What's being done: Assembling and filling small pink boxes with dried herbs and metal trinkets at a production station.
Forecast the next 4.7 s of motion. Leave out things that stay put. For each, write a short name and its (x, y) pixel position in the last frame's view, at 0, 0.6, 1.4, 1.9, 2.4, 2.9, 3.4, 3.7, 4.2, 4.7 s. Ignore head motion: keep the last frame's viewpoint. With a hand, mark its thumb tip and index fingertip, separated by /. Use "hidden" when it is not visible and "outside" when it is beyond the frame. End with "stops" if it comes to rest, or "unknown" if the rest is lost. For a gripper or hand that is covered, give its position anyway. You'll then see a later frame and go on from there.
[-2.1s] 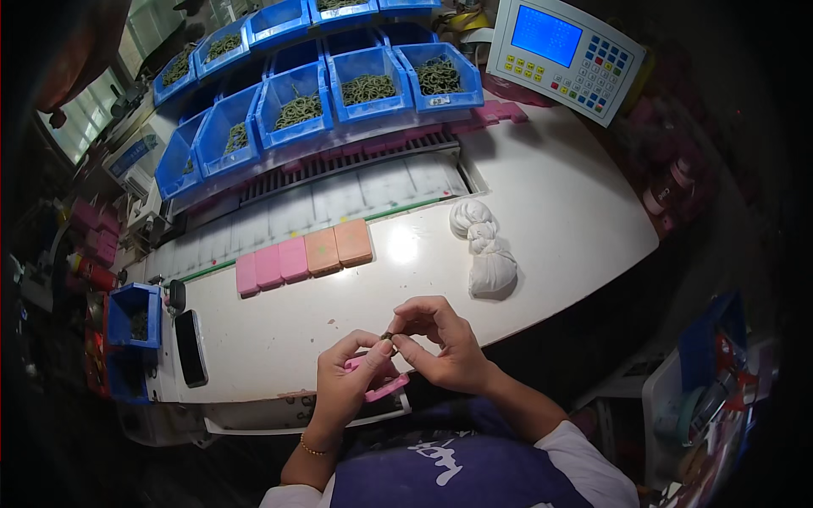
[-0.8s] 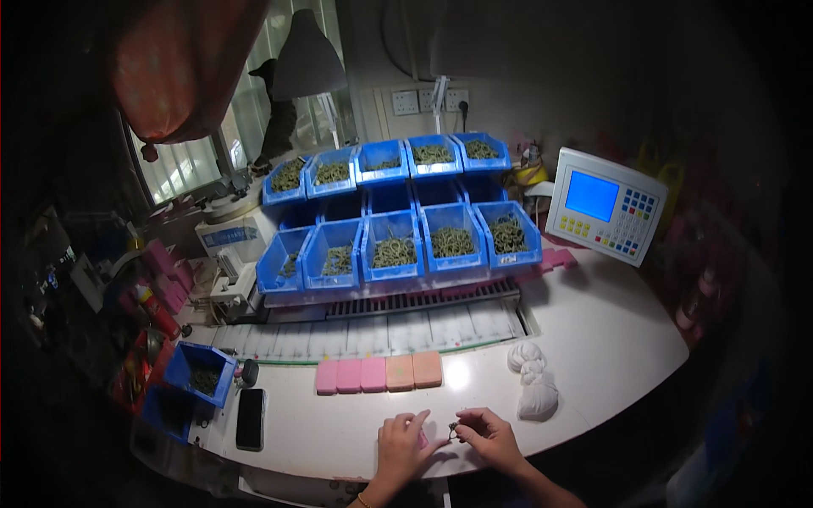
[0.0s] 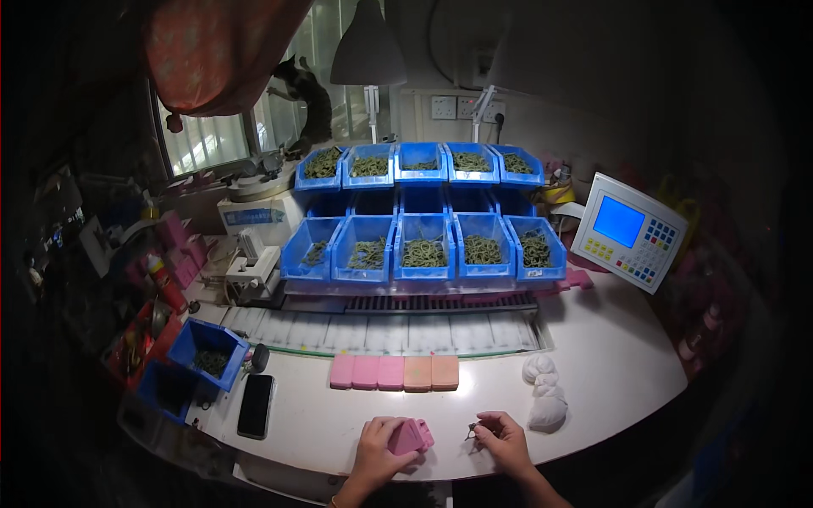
pink rubber mold: (410, 437) (407, 441) (408, 441) (412, 441) (403, 434) (395, 419) (432, 457) (420, 429) (425, 423) (464, 447)
small green wax ring piece: (473, 432) (487, 336) (469, 312) (364, 260) hidden hidden hidden hidden hidden hidden
knotted white cloth powder bag: (545, 392) (545, 392) (545, 392) (545, 392) (545, 392) (539, 373) (457, 419) (467, 435) (533, 403) (540, 403)
left hand: (419, 453)/(405, 424) (409, 455)/(401, 427) (409, 455)/(401, 427) (419, 453)/(408, 424) (414, 451)/(396, 419) (364, 388)/(402, 386) (408, 403)/(442, 407) (413, 409)/(430, 407) (406, 407)/(430, 411) (459, 438)/(460, 435)
right hand: (477, 430)/(478, 419) (490, 337)/(490, 326) (476, 315)/(475, 299) (364, 276)/(363, 256) (416, 432)/(411, 419) (532, 397)/(542, 372) (465, 457)/(441, 428) (475, 472)/(456, 449) (513, 430)/(510, 410) (476, 442)/(477, 436)

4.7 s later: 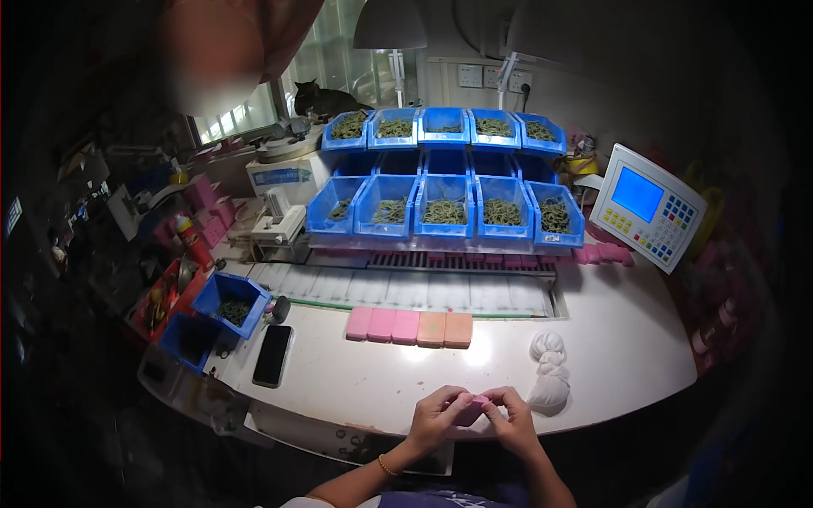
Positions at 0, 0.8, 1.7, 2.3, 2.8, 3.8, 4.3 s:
pink rubber mold: (470, 409) (399, 376) (413, 379) (420, 385) (401, 395) (367, 376) (374, 372)
left hand: (465, 398)/(467, 396) (413, 393)/(407, 373) (417, 389)/(405, 366) (423, 394)/(411, 369) (406, 402)/(385, 383) (395, 383)/(368, 363) (395, 375)/(376, 361)
right hand: (482, 405)/(484, 399) (479, 401)/(471, 396) (490, 503)/(483, 487) (488, 504)/(477, 493) (488, 461)/(484, 456) (580, 355)/(590, 345) (671, 241)/(686, 244)

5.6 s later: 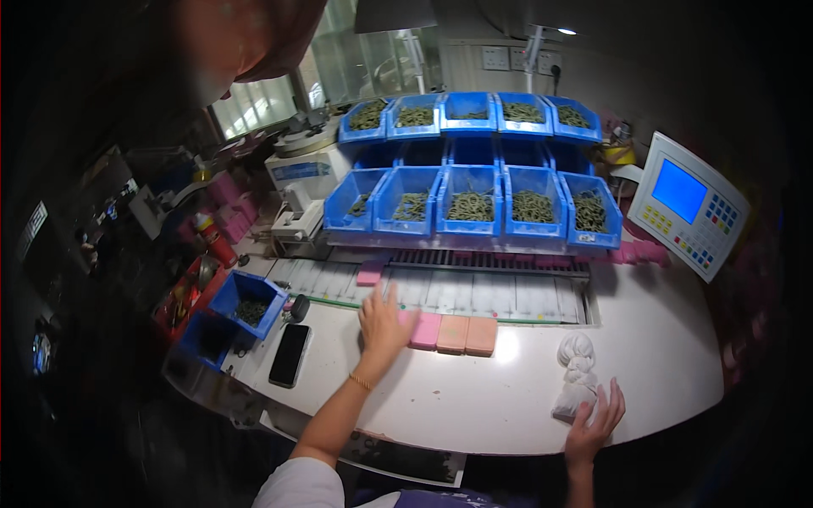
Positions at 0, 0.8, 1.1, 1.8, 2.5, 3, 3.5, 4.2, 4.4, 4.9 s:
orange rubber mold: (481, 335) (483, 364) (460, 417) (480, 419) (417, 397) (450, 411) (447, 405) (434, 422) (442, 414) (472, 422)
green forked wax sprig: hidden hidden hidden hidden hidden hidden (470, 397) (445, 402) (435, 403) (442, 405)
left hand: (416, 313)/(390, 284) (445, 390)/(458, 381) (461, 415)/(476, 390) (480, 432)/(482, 398) (429, 409)/(411, 385) (454, 421)/(444, 391) (433, 420)/(423, 391) (425, 400)/(424, 398) (426, 395)/(422, 399) (472, 407)/(469, 398)
right hand: (587, 406)/(600, 391) (481, 387)/(494, 341) (466, 450)/(481, 398) (496, 416)/(481, 400) (494, 397)/(491, 386) (463, 408)/(461, 392) (490, 395)/(481, 384) (437, 395)/(436, 381) (454, 436)/(448, 400) (474, 416)/(475, 404)

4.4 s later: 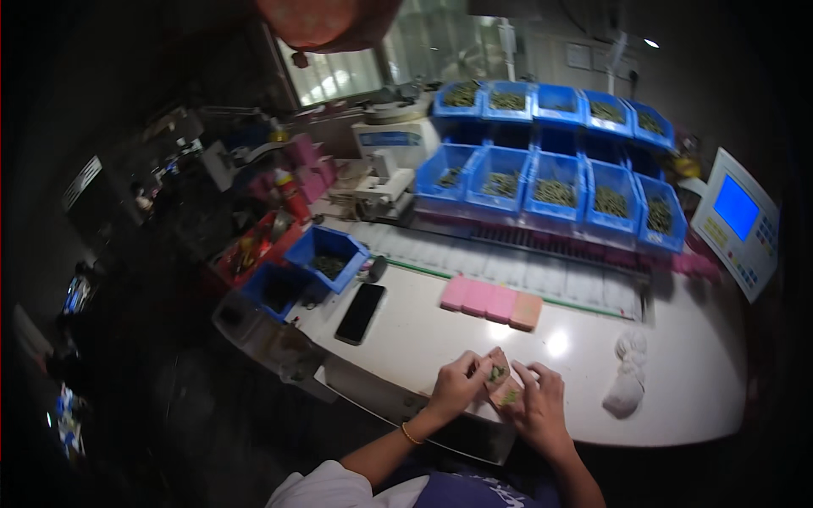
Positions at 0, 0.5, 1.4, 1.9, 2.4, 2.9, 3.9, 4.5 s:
knotted white cloth powder bag: (626, 375) (626, 375) (626, 375) (626, 375) (626, 375) (520, 382) (604, 363) (604, 363)
orange rubber mold: (502, 382) (526, 393) (506, 374) (496, 385) (488, 384) (505, 414) (521, 393) (489, 346)
green forked wax sprig: (495, 372) (501, 374) (511, 379) (523, 348) stops
left hand: (486, 364)/(480, 368) (528, 380)/(525, 372) (484, 366)/(472, 381) (479, 367)/(490, 369) (450, 344)/(494, 361) (484, 349)/(514, 358) (503, 378)/(518, 388) (473, 355)/(469, 346)
right hand: (506, 408)/(510, 368) (527, 391)/(530, 379) (526, 381)/(526, 380) (513, 404)/(526, 378) (582, 376)/(600, 355) (526, 423)/(512, 391) (527, 403)/(530, 384) (526, 380)/(533, 355)

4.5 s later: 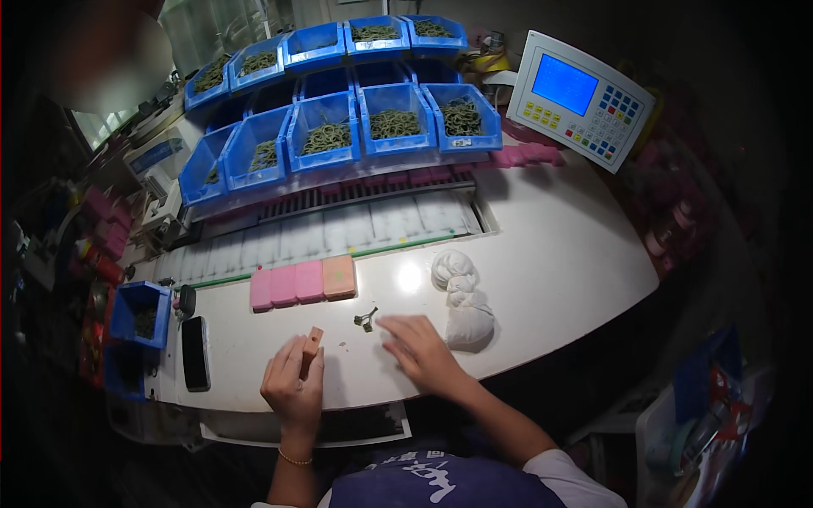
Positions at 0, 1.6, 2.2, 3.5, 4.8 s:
orange rubber mold: (311, 348) (254, 253) stops
green forked wax sprig: (366, 320) (373, 299) (372, 306) stops
left hand: (315, 352)/(305, 345) (333, 381)/(331, 383) (370, 447)/(366, 442) (380, 424)/(382, 423) unknown
right hand: (386, 351)/(379, 323) (391, 299)/(388, 289) (387, 307)/(385, 294) (398, 427)/(391, 417) unknown

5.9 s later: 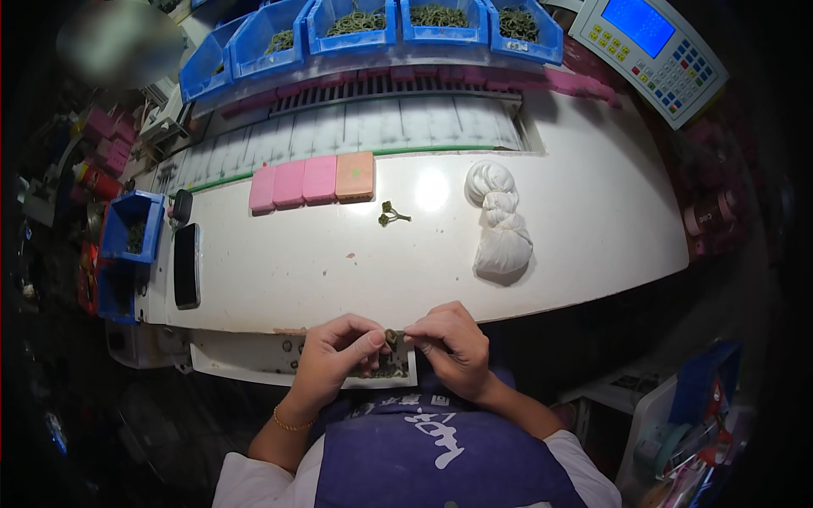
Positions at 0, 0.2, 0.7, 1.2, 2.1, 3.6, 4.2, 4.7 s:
green forked wax sprig: (391, 215) (391, 215) (391, 222) (390, 220) (372, 279) (379, 283) (382, 294) (237, 154)
small green wax ring with stem: (393, 337) (386, 346) (381, 333) (376, 320) hidden hidden hidden hidden
left hand: (376, 334)/(379, 338) (374, 348)/(372, 350) (364, 340)/(363, 343) (363, 326)/(362, 329) (377, 289)/(381, 298) (367, 297)/(386, 309) (380, 307)/(385, 309) (237, 155)/(253, 162)
right hand: (411, 337)/(413, 328) (416, 309)/(418, 290) (405, 226)/(411, 217) (409, 231)/(414, 225) (389, 306)/(395, 295) (415, 279)/(411, 285) (388, 287)/(385, 293) (413, 260)/(406, 263)

